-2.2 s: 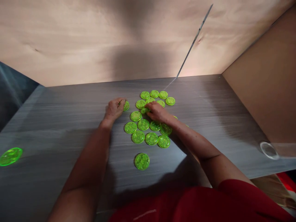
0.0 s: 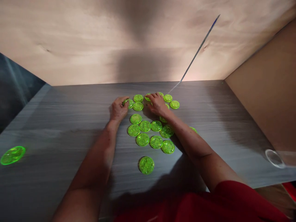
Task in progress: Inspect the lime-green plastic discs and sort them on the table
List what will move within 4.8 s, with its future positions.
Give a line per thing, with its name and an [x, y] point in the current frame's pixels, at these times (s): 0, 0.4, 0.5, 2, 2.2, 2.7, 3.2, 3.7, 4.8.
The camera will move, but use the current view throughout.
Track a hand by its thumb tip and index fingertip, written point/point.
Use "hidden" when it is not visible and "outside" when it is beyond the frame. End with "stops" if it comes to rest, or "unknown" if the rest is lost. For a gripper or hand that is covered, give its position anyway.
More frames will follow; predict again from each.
lime-green plastic disc: [138, 98] [142, 97] [146, 97] hidden hidden hidden [149, 98] stops
lime-green plastic disc: [136, 119] [136, 119] [136, 119] [139, 108] [140, 107] [138, 108] [140, 106] [143, 104] [143, 104]
lime-green plastic disc: [134, 130] [134, 130] [134, 130] [134, 130] [134, 130] [134, 130] [134, 130] [131, 133] [140, 107]
right hand: [148, 105]/[144, 98] [149, 103]/[144, 97] [149, 103]/[147, 99] [141, 105]/[137, 104] [141, 106]/[135, 104] [140, 111]/[134, 103] [142, 110]/[135, 105] [131, 137]/[126, 133] [139, 110]/[136, 104]

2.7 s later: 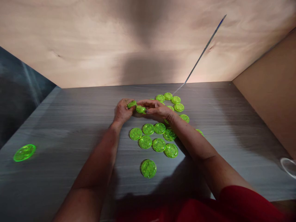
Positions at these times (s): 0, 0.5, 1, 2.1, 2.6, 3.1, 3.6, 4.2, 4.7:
lime-green plastic disc: [141, 110] [143, 108] [146, 106] stops
lime-green plastic disc: [136, 134] [136, 134] [134, 135] [143, 109] [141, 110] [139, 115] stops
lime-green plastic disc: [148, 129] [148, 129] [148, 129] [148, 129] [148, 129] [148, 130] [146, 123] [148, 115] [148, 113]
right hand: [143, 113]/[138, 105] [145, 112]/[138, 107] [133, 139]/[129, 134] [142, 112]/[139, 106] [139, 114]/[135, 107] [148, 135]/[137, 126] [144, 129]/[139, 122] [148, 119]/[145, 111] [147, 117]/[144, 109]

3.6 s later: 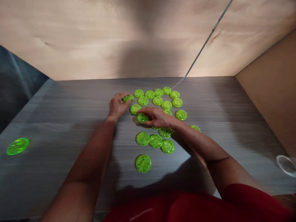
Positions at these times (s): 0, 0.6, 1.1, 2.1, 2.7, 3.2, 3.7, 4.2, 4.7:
lime-green plastic disc: [143, 118] [145, 110] [145, 108] [148, 109] hidden hidden hidden hidden hidden
lime-green plastic disc: [156, 123] [156, 123] [156, 123] [156, 124] [161, 105] [158, 107] stops
left hand: [130, 100]/[130, 95] [130, 100]/[129, 95] [129, 100]/[130, 96] [129, 98]/[131, 96] [159, 110]/[156, 100] [158, 110]/[156, 101] [155, 106]/[154, 101] [154, 107]/[155, 102] [157, 107]/[157, 104]
right hand: [141, 125]/[135, 117] [144, 114]/[141, 105] [144, 112]/[140, 104] [157, 126]/[152, 121] unknown

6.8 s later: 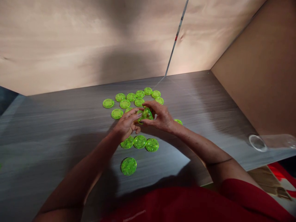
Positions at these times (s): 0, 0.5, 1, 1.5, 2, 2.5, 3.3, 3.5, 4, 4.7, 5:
lime-green plastic disc: [139, 115] [124, 117] [109, 123] [109, 123] [109, 123] [109, 123] [109, 123] [109, 123] hidden hidden hidden
lime-green plastic disc: [148, 115] [149, 113] [147, 114] [148, 116] [142, 120] [141, 115] [146, 110] stops
lime-green plastic disc: hidden hidden hidden [139, 114] [140, 120] [138, 115] [136, 109] stops
left hand: [145, 115]/[144, 113] [128, 118]/[129, 119] [149, 123]/[148, 111] [146, 119]/[142, 109] [145, 123]/[146, 115] [146, 120]/[144, 109] [137, 117]/[137, 101] [134, 116]/[138, 101] [131, 112]/[135, 101] [132, 113]/[138, 102] [130, 111]/[136, 100]
right hand: [139, 121]/[139, 107] [140, 113]/[143, 106] [137, 116]/[145, 111] [139, 111]/[139, 111] [139, 112]/[136, 105] [138, 117]/[138, 109] [149, 108]/[144, 103] stops

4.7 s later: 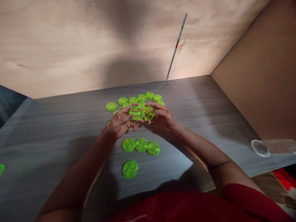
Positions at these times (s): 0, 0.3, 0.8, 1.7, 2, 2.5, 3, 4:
left hand: [134, 117]/[140, 105] [132, 114]/[138, 104] [132, 116]/[139, 104] [132, 116]/[138, 106] [129, 114]/[134, 101] [129, 115]/[135, 102] [133, 117]/[136, 107] [133, 116]/[137, 107]
right hand: [151, 111]/[145, 106] [151, 110]/[145, 105] [147, 117]/[142, 105] [147, 118]/[142, 107] [150, 119]/[143, 107] [150, 119]/[143, 107] [149, 120]/[142, 107] [147, 119]/[141, 109]

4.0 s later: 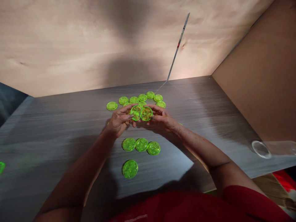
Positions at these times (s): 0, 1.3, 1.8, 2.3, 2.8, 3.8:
lime-green plastic disc: [136, 113] [136, 113] [135, 113] [139, 116] [138, 121] [137, 119]
left hand: [134, 116]/[138, 107] [134, 117]/[137, 107] [132, 116]/[138, 106] [135, 116]/[137, 108] [139, 115]/[138, 112] [135, 115]/[137, 112]

